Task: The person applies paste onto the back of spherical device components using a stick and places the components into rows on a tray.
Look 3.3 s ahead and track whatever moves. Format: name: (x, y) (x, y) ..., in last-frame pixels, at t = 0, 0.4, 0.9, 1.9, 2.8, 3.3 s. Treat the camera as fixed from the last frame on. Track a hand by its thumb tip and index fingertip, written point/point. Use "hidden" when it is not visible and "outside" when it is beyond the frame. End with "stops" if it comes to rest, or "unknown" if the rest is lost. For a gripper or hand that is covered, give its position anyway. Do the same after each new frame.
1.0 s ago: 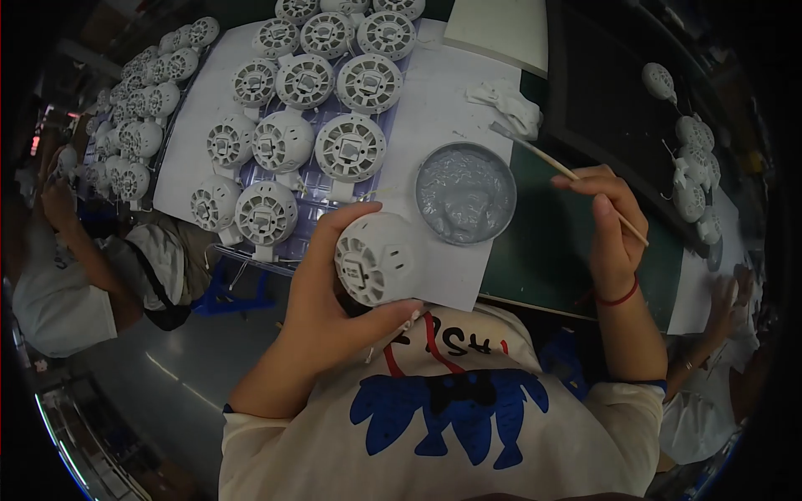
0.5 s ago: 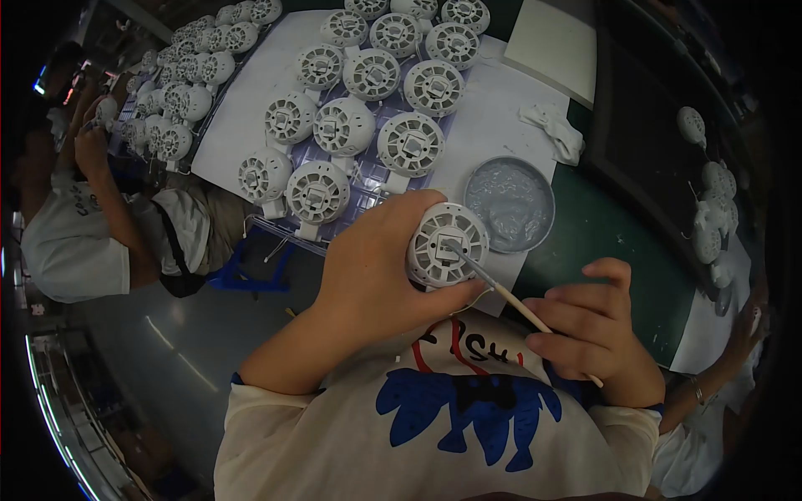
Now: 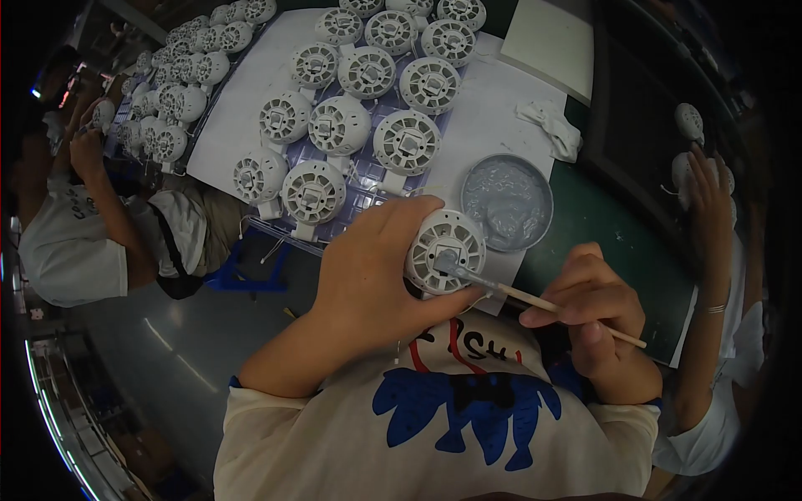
white spherical device component: (445, 252) (450, 257) (414, 243) (383, 214) stops
wooden paste stick: (541, 304) (532, 324) (609, 251) (573, 242) stops
left hand: (465, 290)/(437, 207) (471, 298)/(433, 216) (441, 286)/(399, 205) (380, 252)/(318, 174) (340, 268)/(357, 276) (343, 259)/(357, 268)
right hand: (577, 322)/(552, 325) (549, 354)/(548, 360) (628, 314)/(614, 308) (627, 285)/(637, 236) (488, 52)/(488, 68) (475, 51)/(468, 61)

